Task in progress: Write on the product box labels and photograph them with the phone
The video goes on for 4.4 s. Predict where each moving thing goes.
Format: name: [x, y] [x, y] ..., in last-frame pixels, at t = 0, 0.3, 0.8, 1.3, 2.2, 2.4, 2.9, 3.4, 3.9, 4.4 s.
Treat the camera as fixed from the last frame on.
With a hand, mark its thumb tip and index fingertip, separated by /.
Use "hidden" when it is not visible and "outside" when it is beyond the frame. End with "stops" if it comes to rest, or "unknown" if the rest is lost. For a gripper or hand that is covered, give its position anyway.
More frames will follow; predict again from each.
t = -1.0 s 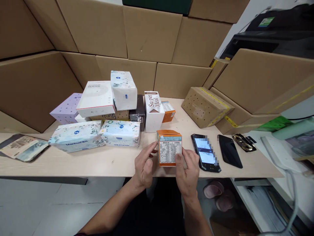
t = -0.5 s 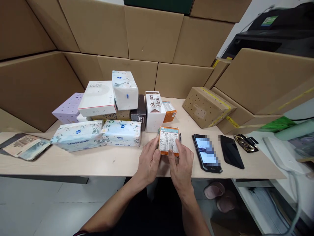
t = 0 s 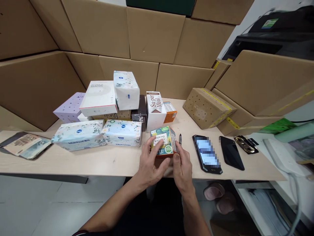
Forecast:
small green and orange product box: [163, 142] [167, 143] [169, 146] [168, 146] [167, 144] [168, 143] [167, 143] [167, 143] [168, 144] [169, 144]
black and clear pen: [180, 140] [180, 140] [182, 147] [195, 148] [195, 139] [195, 138] [194, 136] [192, 136] [194, 138] [184, 139]
left hand: [167, 159]/[163, 141] [169, 157]/[169, 143] [171, 160]/[171, 148] stops
right hand: [175, 154]/[175, 142] [183, 151]/[179, 144] [181, 149]/[177, 141] [198, 150]/[193, 143] [182, 137]/[181, 137] [182, 137]/[179, 137] [179, 136]/[178, 140] [179, 136]/[177, 140] [183, 137]/[181, 138] [186, 147]/[180, 134]

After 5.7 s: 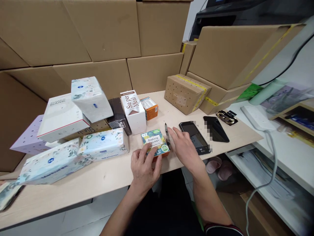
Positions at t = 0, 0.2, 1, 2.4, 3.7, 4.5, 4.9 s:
small green and orange product box: [155, 143] [155, 143] [156, 143] [146, 147] stops
rugged black smartphone: [195, 138] [195, 138] [193, 137] [162, 147] stops
left hand: [158, 156]/[157, 148] [158, 156]/[157, 148] [159, 155]/[158, 147] [153, 158]/[147, 144] stops
right hand: [178, 141]/[169, 128] [197, 141]/[192, 129] [186, 147]/[200, 133] [158, 163]/[171, 144] [158, 162]/[172, 142] stops

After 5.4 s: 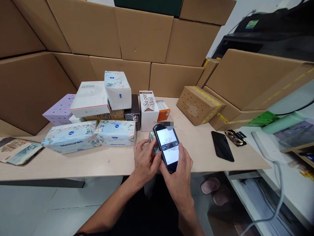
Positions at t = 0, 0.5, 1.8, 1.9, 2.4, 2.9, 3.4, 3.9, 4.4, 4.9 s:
small green and orange product box: [154, 143] [154, 143] [162, 143] [162, 143] [162, 141] [162, 141] [162, 141] [161, 141] [154, 136] [149, 133]
rugged black smartphone: [168, 147] [168, 147] [185, 143] [190, 142] [202, 141] [200, 141] [200, 140] [204, 141] stops
left hand: [158, 153]/[156, 138] [158, 153]/[156, 138] [160, 153]/[159, 142] [161, 153]/[160, 143] [162, 153]/[162, 146] [162, 153]/[163, 146] [161, 153]/[163, 146] [160, 153]/[162, 146] [153, 154]/[160, 151] [154, 155]/[161, 153]
right hand: [162, 159]/[180, 143] [162, 159]/[180, 144] [176, 154]/[196, 141] [180, 152]/[201, 141] [195, 149]/[211, 140] [195, 147]/[210, 138] [194, 146]/[206, 140] [182, 151]/[185, 142] [161, 146]/[159, 137] [155, 140]/[153, 131]

